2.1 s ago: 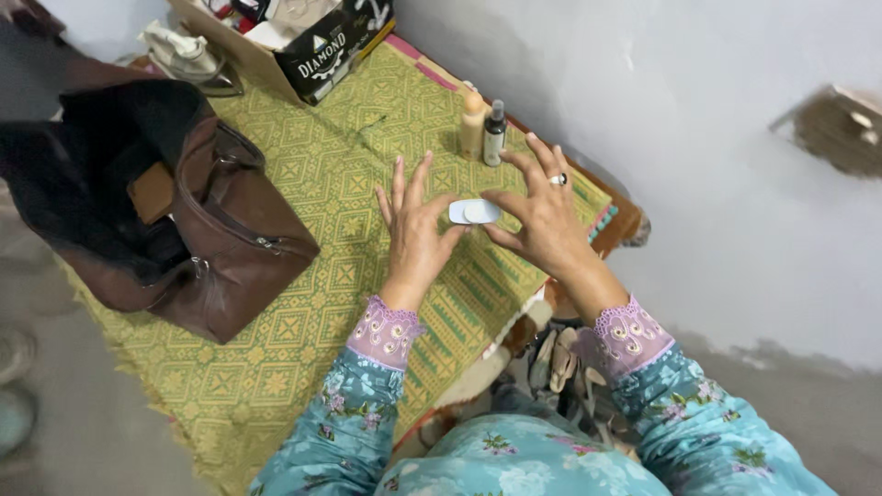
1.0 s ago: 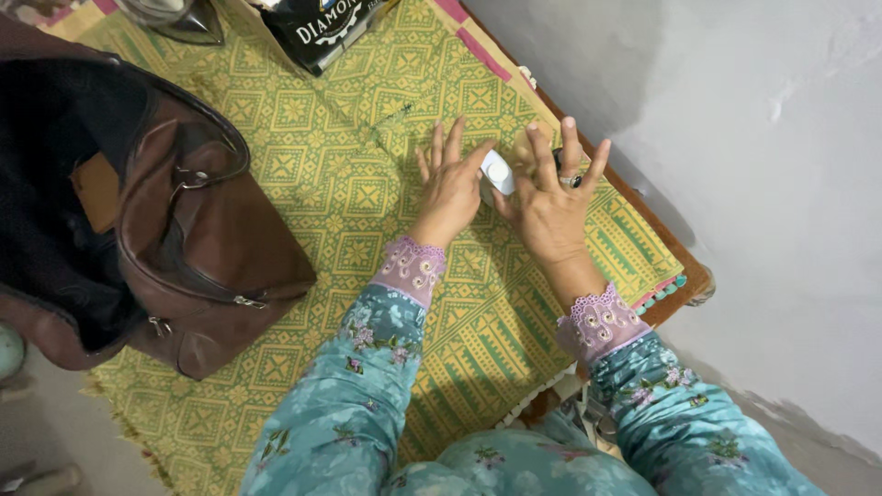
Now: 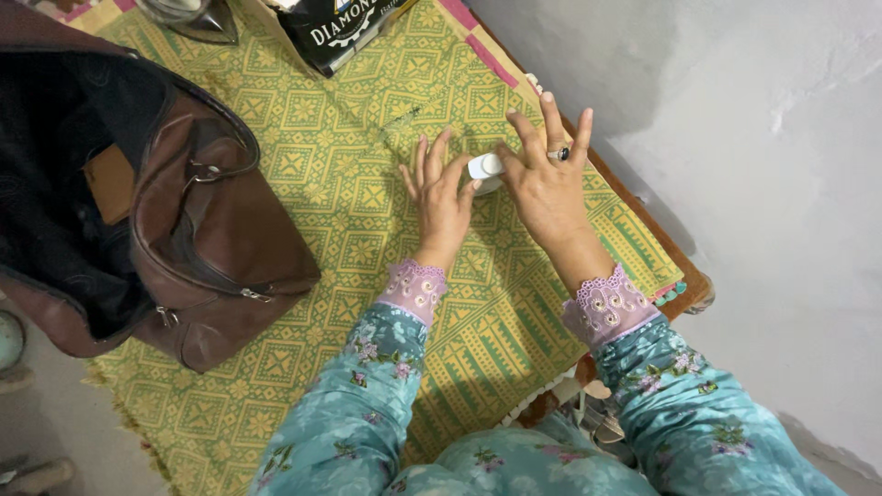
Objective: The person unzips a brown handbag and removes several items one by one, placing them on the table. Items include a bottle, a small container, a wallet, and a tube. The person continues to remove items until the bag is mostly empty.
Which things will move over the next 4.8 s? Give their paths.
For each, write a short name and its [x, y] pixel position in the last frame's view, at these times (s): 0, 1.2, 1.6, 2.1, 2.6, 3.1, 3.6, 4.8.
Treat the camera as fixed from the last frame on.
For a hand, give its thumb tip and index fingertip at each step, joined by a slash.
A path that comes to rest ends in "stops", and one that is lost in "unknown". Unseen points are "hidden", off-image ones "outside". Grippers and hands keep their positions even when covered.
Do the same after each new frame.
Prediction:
white lotion bottle: [485, 171] [485, 144] stops
left hand: [477, 185]/[471, 162] [454, 222]/[429, 175] [367, 297]/[327, 250] [218, 454]/[154, 419] outside outside outside outside
right hand: [505, 170]/[502, 147] [469, 230]/[469, 179] [380, 289]/[351, 248] [238, 427]/[184, 395] outside outside outside outside

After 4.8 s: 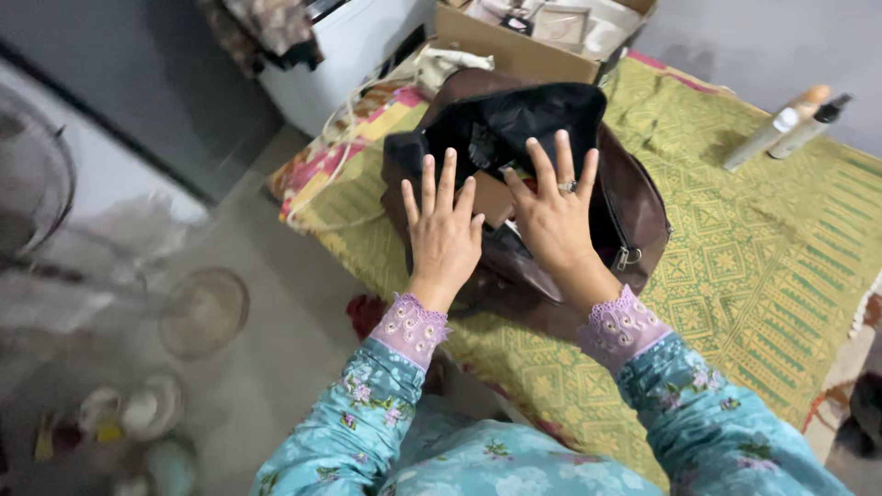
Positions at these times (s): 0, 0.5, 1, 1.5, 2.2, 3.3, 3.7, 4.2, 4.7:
black face wash tube: hidden hidden hidden hidden hidden [485, 161] [553, 192] [746, 339] outside
left hand: [481, 219]/[471, 177] [452, 149]/[459, 134] [445, 138]/[463, 119] [452, 142]/[463, 129] [450, 146]/[456, 133] [474, 170]/[478, 167] [527, 196]/[530, 192] [714, 339]/[724, 333] outside
right hand: [515, 202]/[509, 172] [489, 166]/[479, 141] [486, 162]/[480, 143] [486, 167]/[481, 153] [489, 170]/[485, 155] [497, 178]/[499, 172] [572, 203]/[582, 185] [764, 356]/[792, 352] outside

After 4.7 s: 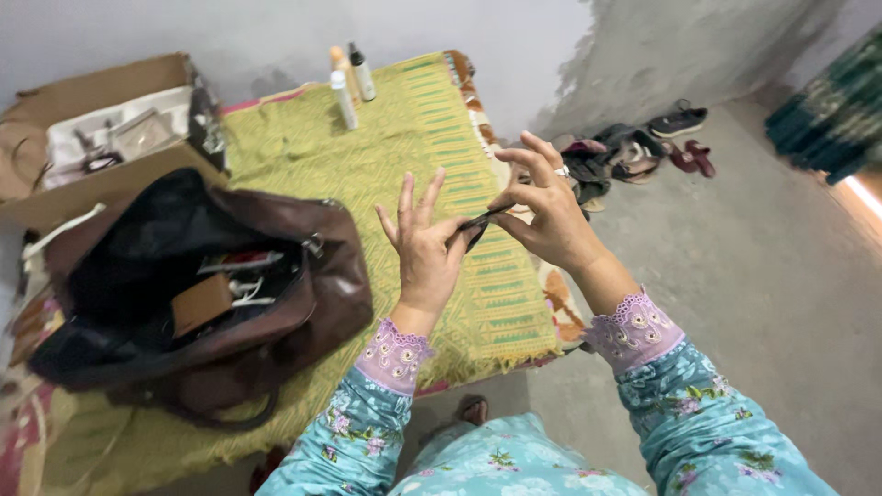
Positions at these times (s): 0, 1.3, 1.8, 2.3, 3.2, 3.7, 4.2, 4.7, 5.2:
black face wash tube: [480, 223] [604, 135] [522, 107] [452, 93] [371, 96] [372, 99] [367, 94] [352, 94] [352, 94]
left hand: [478, 232]/[476, 228] [628, 121]/[622, 128] [534, 87]/[530, 93] [452, 73]/[450, 70] [364, 74]/[361, 68] [353, 68]/[357, 69] [357, 70]/[355, 57] [358, 73]/[347, 51] [365, 88]/[338, 69]
right hand: [493, 222]/[499, 210] [645, 118]/[648, 104] [555, 79]/[555, 67] [476, 54]/[470, 41] [385, 55]/[382, 47] [380, 68]/[380, 62] [373, 66]/[374, 62] [377, 60]/[373, 41] [370, 83]/[352, 56]

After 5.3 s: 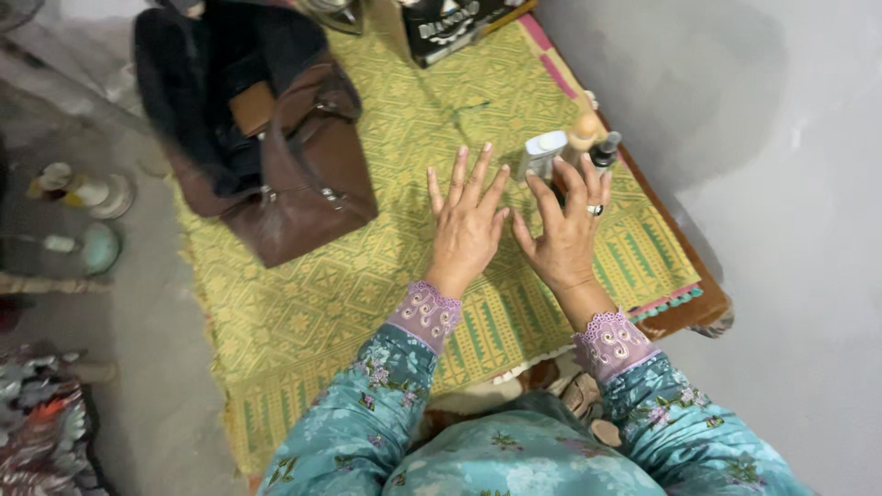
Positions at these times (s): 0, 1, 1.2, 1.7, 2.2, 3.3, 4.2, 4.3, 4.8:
brown leather wallet: [252, 107] [252, 107] [252, 107] [252, 107] [252, 107] [252, 107] [252, 107] [252, 107] [194, 106]
left hand: [505, 211]/[507, 168] [231, 335]/[213, 294] [195, 337]/[175, 298] [121, 334]/[96, 294] [37, 319]/[16, 278] [64, 132]/[65, 100] [144, 98]/[158, 87] [149, 99]/[161, 93] [151, 91]/[157, 94]
right hand: [515, 213]/[530, 177] [256, 328]/[230, 292] [222, 331]/[187, 296] [143, 323]/[103, 289] [62, 320]/[23, 288] [93, 141]/[77, 103] [193, 126]/[205, 117] [197, 124]/[209, 117] [172, 114]/[186, 99]

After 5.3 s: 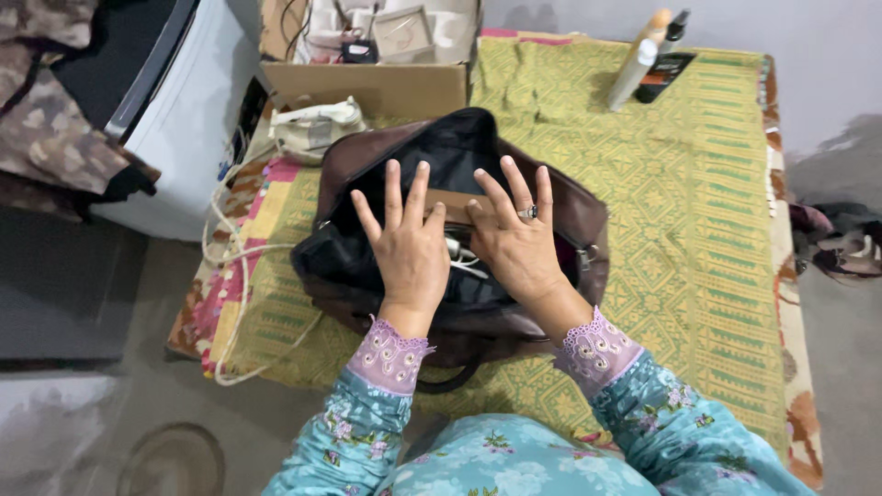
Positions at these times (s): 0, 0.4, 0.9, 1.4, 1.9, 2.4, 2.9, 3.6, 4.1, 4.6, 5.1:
brown leather wallet: [453, 208] [567, 185] [704, 173] [696, 143] [691, 114] [692, 104] [663, 124] stops
left hand: [441, 217]/[440, 210] [576, 202]/[576, 192] [731, 178]/[731, 171] [716, 135]/[716, 132] [704, 108]/[705, 109] [700, 111]/[706, 93] [718, 166]/[726, 127] [601, 250]/[606, 202] [464, 244]/[467, 219] [440, 225]/[444, 222] [441, 219]/[445, 210]
right hand: [473, 228]/[472, 203] [606, 219]/[608, 190] [754, 192]/[764, 170] [738, 151]/[742, 131] [734, 117]/[732, 102] [728, 121]/[743, 90] [710, 176]/[740, 131] [640, 226]/[659, 178] [501, 253]/[490, 227] [465, 226]/[465, 216] [466, 218]/[473, 206]

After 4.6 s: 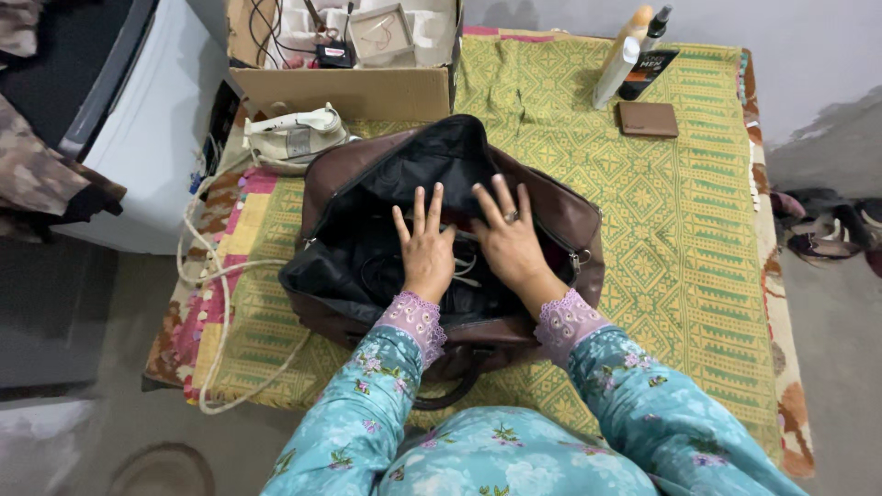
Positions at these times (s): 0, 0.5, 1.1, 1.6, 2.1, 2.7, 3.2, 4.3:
red and white toothpaste tube: [463, 231] [463, 231] [464, 241] [468, 236] [489, 221] [681, 259] outside outside
left hand: [452, 235]/[454, 231] [448, 229]/[451, 219] [451, 234]/[446, 233] [455, 230]/[450, 232] [480, 233]/[475, 217] [671, 277]/[685, 254] outside outside
right hand: [477, 235]/[476, 224] [475, 227]/[482, 214] [481, 255]/[485, 246] [487, 250]/[489, 242] [525, 245]/[532, 230] [739, 301]/[751, 287] outside outside

